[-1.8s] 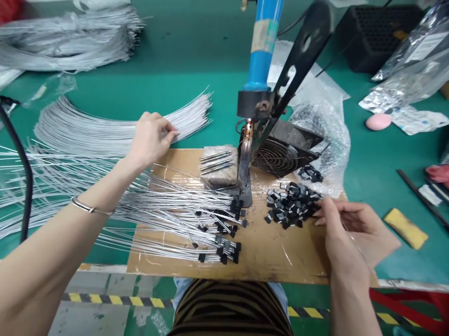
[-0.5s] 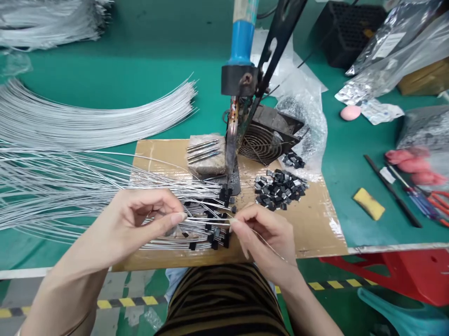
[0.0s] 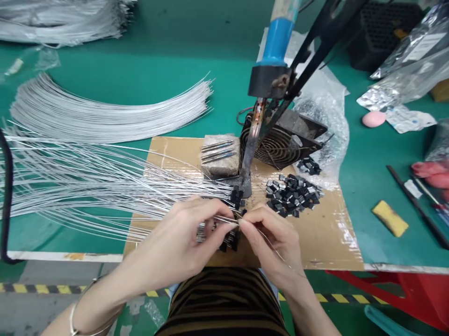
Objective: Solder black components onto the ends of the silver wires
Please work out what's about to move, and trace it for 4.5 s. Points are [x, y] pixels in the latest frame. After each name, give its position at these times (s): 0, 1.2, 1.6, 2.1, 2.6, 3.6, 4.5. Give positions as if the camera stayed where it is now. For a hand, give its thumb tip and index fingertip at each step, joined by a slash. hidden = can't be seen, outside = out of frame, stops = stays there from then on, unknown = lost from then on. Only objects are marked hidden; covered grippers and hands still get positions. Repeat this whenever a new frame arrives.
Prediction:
thin solder wire: [270, 245] [278, 226] stops
small bunch of silver wires: [133, 210] [149, 195] [150, 194] stops
left hand: [227, 224]/[231, 221] [232, 209]/[229, 213] [231, 208]/[228, 213] [232, 213]/[230, 218] [232, 211]/[231, 217] [231, 207]/[233, 210] [230, 211]/[230, 215]
right hand: [243, 225]/[244, 237] [242, 210]/[236, 205] [244, 211]/[238, 209] [245, 209]/[241, 214] [245, 207]/[241, 211] [243, 209]/[240, 205] [245, 210]/[240, 210]

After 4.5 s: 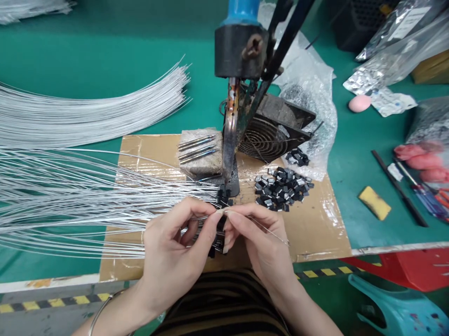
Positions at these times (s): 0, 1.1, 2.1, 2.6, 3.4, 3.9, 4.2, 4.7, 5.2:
thin solder wire: [265, 228] [269, 229] [323, 248] [319, 258] [282, 230] [271, 233] [271, 233] [265, 235] [265, 230]
small bunch of silver wires: [116, 209] [118, 209] [119, 204] [118, 205] [124, 206] [125, 206] [125, 206] [122, 200] [121, 193]
small black component: hidden hidden [281, 207] [282, 216] [237, 211] [232, 213] [232, 213] [231, 203] [229, 193]
left hand: [215, 216]/[215, 221] [217, 218]/[215, 221] [215, 210]/[216, 211] [211, 208]/[213, 210] [221, 214]/[225, 219] [224, 216]/[224, 223] [225, 214]/[227, 221] [223, 203]/[224, 210] [220, 195]/[219, 198]
right hand: [230, 215]/[225, 215] [233, 213]/[228, 214] [284, 208]/[287, 209] [285, 219]/[287, 217] [242, 207]/[235, 205] [235, 213]/[228, 206] [235, 213]/[228, 206] [254, 212]/[246, 201] [243, 208]/[249, 218]

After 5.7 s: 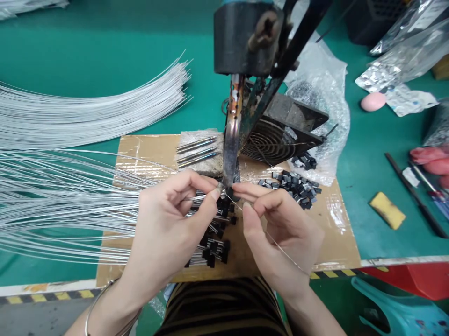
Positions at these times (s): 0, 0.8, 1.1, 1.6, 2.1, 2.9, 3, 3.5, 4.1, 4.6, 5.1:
thin solder wire: [270, 238] [271, 237] [271, 240] [269, 240] [268, 243] [269, 247] [269, 247] [268, 247] [268, 248] [266, 248] [264, 249]
small bunch of silver wires: [112, 198] [107, 198] [106, 200] [105, 200] [105, 201] [102, 201] [102, 201] [100, 202] stops
right hand: [244, 210]/[251, 222] [243, 211]/[251, 224] [243, 210]/[251, 223] [242, 210]/[248, 223] [241, 212]/[246, 223] [240, 213]/[245, 223] [239, 212]/[245, 222] [240, 213]/[244, 221] [238, 213]/[244, 221] [238, 214]/[242, 220] [236, 213]/[240, 217]

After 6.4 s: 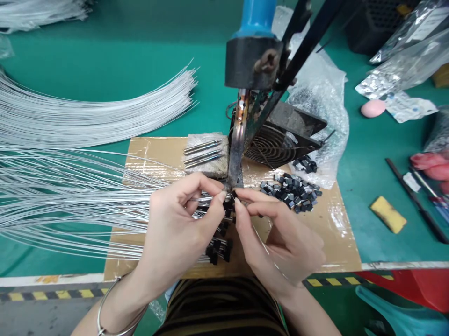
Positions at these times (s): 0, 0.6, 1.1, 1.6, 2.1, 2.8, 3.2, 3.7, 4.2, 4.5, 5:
thin solder wire: [264, 245] [264, 245] [282, 235] [331, 215] [358, 240] [358, 248] [324, 254] [274, 263] [267, 259] [272, 248] [281, 248]
small bunch of silver wires: [116, 198] [116, 198] [114, 199] [102, 199] hidden hidden hidden hidden hidden hidden hidden
small bunch of silver wires: hidden hidden hidden hidden [68, 129] [32, 133] [30, 206] [85, 228] [97, 234] [109, 222] [119, 215]
left hand: [226, 196]/[226, 203] [225, 197]/[225, 202] [218, 199]/[216, 206] [181, 200]/[190, 191] [155, 116]/[151, 120] [139, 117]/[137, 117] [144, 204]/[137, 214] [177, 229]/[172, 243] [221, 239]/[221, 250] [224, 231]/[221, 243] [220, 225]/[216, 235]
right hand: [239, 209]/[241, 212] [239, 210]/[243, 213] [323, 198]/[299, 199] [369, 209]/[322, 195] [360, 205]/[317, 197] [350, 204]/[315, 200] unknown

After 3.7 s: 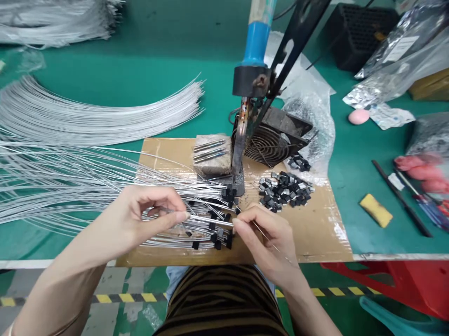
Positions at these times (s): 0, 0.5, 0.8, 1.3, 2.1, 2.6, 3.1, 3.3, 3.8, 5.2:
thin solder wire: [271, 242] [265, 240] [269, 231] [276, 227] [268, 229] stops
small bunch of silver wires: [116, 203] [121, 212] [133, 202] [142, 196] [140, 196] [136, 196] [132, 202] [130, 204] [135, 198] [136, 196]
left hand: [187, 213]/[182, 224] [225, 223]/[224, 233] [227, 216]/[225, 227] [224, 210]/[220, 219] [223, 210]/[223, 217] [221, 211]/[223, 217] [225, 212]/[225, 223] [223, 213]/[223, 223] [223, 210]/[222, 217] [220, 207]/[222, 211]
right hand: [235, 223]/[239, 237] [235, 227]/[237, 236] [243, 210]/[242, 225] [253, 207]/[237, 208] [236, 215]/[230, 208] [235, 212]/[228, 210] [238, 213]/[232, 214] [236, 213]/[232, 217] [236, 210]/[229, 211] [234, 211]/[227, 208]

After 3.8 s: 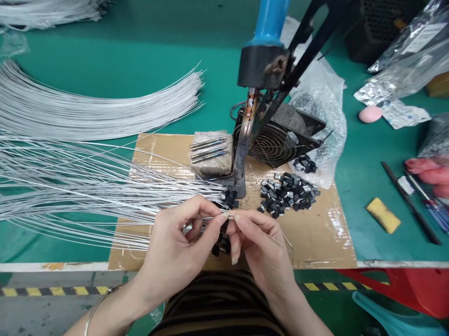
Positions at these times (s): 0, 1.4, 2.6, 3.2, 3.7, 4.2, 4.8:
thin solder wire: [271, 237] [268, 237] [275, 233] [271, 237] [303, 241] [323, 250] [317, 250]
small bunch of silver wires: [123, 204] [123, 202] [126, 203] [126, 203] [133, 200] [125, 203] [115, 200]
left hand: [223, 216]/[221, 223] [219, 213]/[221, 218] [222, 221]/[226, 225] [223, 216]/[226, 221] [219, 211]/[220, 213] stops
right hand: [237, 217]/[229, 218] [234, 218]/[227, 214] [238, 218]/[236, 226] [242, 217]/[238, 217] [284, 218]/[273, 211] [283, 215]/[282, 209] [283, 217]/[284, 216]

